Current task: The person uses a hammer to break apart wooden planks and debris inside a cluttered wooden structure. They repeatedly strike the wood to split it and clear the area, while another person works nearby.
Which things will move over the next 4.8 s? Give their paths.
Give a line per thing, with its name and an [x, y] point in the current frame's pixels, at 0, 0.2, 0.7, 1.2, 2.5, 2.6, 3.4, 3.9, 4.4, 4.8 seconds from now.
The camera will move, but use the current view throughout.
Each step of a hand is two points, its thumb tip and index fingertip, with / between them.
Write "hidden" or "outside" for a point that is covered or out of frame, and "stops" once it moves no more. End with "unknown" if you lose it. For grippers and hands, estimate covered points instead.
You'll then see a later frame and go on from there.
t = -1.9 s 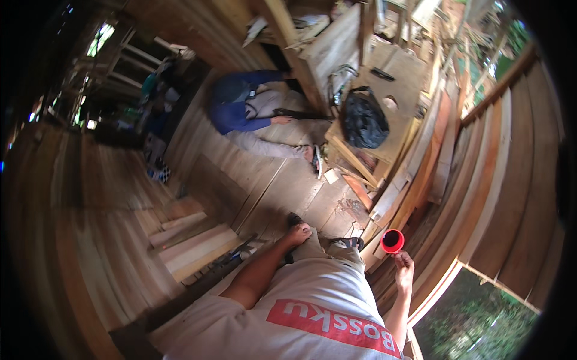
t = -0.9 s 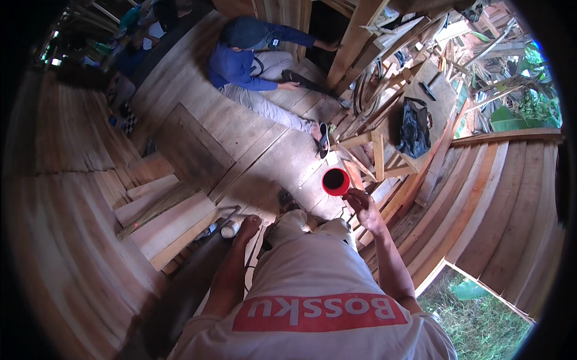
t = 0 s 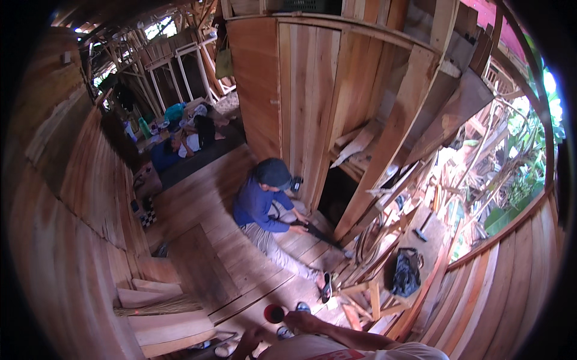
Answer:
red plastic cup: [274, 314] [266, 304] [278, 281] [255, 276] [232, 56] [257, 18] [329, 5] stops
left hand: [262, 332]/[262, 331] [258, 336]/[257, 335] [265, 359]/outside [239, 331]/[240, 332] [206, 286]/[207, 288] [207, 274]/[208, 277] [221, 294]/[223, 297] [225, 301]/[226, 302] [217, 303]/[216, 302] [190, 296]/[192, 296]
right hand: [290, 322]/[284, 320] [282, 311]/[278, 308] [286, 286]/[289, 286] [262, 280]/[264, 279] [290, 58]/[290, 66] [315, 22]/[315, 32] outside/[353, 5] unknown

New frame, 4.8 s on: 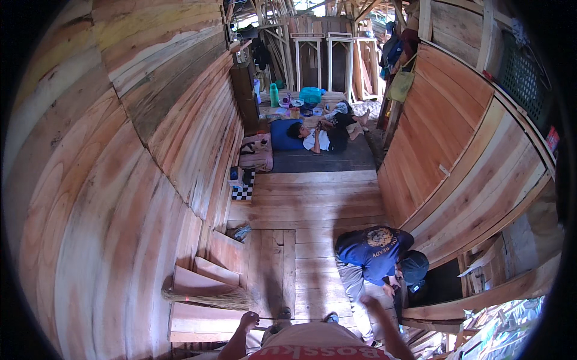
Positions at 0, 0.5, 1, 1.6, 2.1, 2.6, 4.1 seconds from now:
left hand: [258, 315]/[259, 316] [254, 318]/[254, 319] [268, 322]/[265, 322] [277, 344]/[275, 343] [267, 340]/[263, 341] [269, 349]/[267, 343] [309, 311]/[307, 309]
right hand: [359, 306]/[358, 301] [362, 338]/[363, 334] outside outside outside outside unknown

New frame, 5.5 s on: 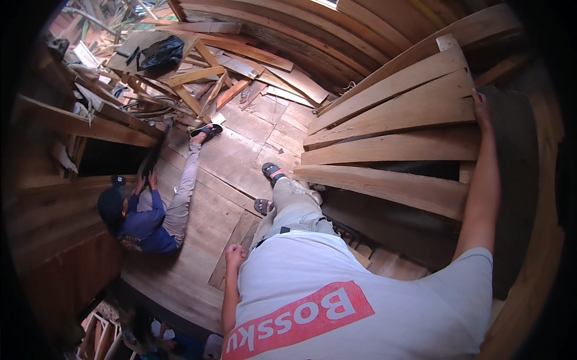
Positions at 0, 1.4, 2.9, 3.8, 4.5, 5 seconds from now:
broken tapered wood piece with nails: [62, 157] [62, 157] [62, 157] [62, 157] [62, 157] [52, 148]
left hand: [240, 245]/[242, 246] [244, 233]/[245, 235] [221, 184]/[223, 188] [199, 184]/[202, 186] [100, 170]/[102, 169] [83, 167]/[87, 170]
right hand: [476, 90]/[476, 93] [479, 92]/[484, 98] [471, 75]/[476, 78] [299, 90]/[304, 92] [304, 98]/[309, 99] [295, 96]/[298, 95]

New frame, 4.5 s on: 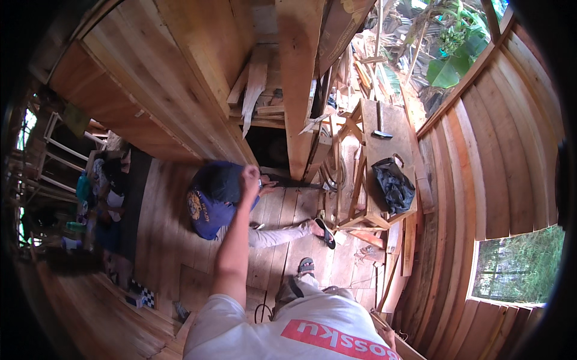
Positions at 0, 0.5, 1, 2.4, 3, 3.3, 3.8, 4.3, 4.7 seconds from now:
broken tapered wood piece with nails: [255, 84] [256, 77] [255, 70] [348, 185] [356, 271] [359, 282] [355, 283] [351, 279] [363, 267]
left hand: [256, 169]/[257, 170] [249, 128]/[247, 133] [248, 94]/[250, 101] [313, 292]/[308, 291] [307, 285]/[308, 250] [318, 275]/[314, 259] [330, 277]/[312, 269] [355, 278]/[327, 267] [375, 274]/[344, 269]
right hand: [379, 330]/[379, 331] [379, 331]/[381, 330] [374, 329]/[377, 326] [328, 261]/[326, 231] [365, 300]/[352, 277] [370, 307]/[358, 290] [375, 303]/[372, 294] [379, 289]/[381, 288] [396, 286]/[395, 288]

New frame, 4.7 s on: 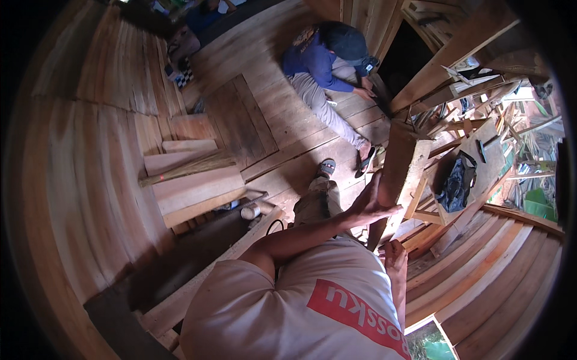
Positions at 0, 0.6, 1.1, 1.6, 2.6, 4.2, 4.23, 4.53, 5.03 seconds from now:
broken tapered wood piece with nails: [397, 184] [375, 181] [395, 172] [430, 179] [453, 186] [452, 168] [454, 170] [462, 169] [461, 171]
left hand: [394, 206]/[383, 168] [375, 200]/[371, 170] [397, 173]/[397, 146] [440, 170]/[442, 151] [472, 175]/[464, 162] [458, 150]/[450, 148] [460, 150]/[451, 148] [467, 154]/[458, 151] [465, 157]/[457, 152]
right hand: [389, 243]/[385, 246] [379, 243]/[377, 244] [370, 257]/[367, 257] [328, 279]/[327, 276] [359, 272]/[354, 271] [471, 186]/[467, 191] stops

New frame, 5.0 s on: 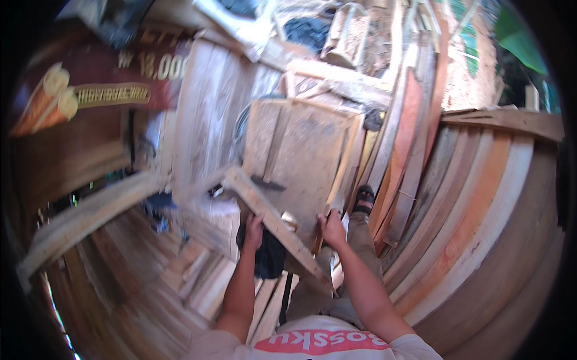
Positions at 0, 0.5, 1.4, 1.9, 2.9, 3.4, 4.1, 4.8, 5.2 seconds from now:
broken tapered wood piece with nails: [275, 225] [284, 219] [252, 254] [227, 299] [246, 332] [237, 328] [225, 318] [236, 334] [240, 335]
left hand: [261, 215]/[261, 206] [271, 209]/[266, 197] [260, 265]/[242, 247] [219, 302]/[219, 301] [235, 341]/[237, 337] [228, 336]/[230, 331] [222, 322]/[220, 312] [237, 336]/[238, 333] [233, 335]/[240, 333]
right hand: [320, 215]/[331, 215] [333, 208]/[343, 207] [342, 195]/[356, 188] [343, 189]/[354, 188] [284, 193]/[269, 186] [275, 305]/[264, 301] [259, 314]/[257, 307] [231, 303]/[232, 301] [228, 307]/[227, 306]

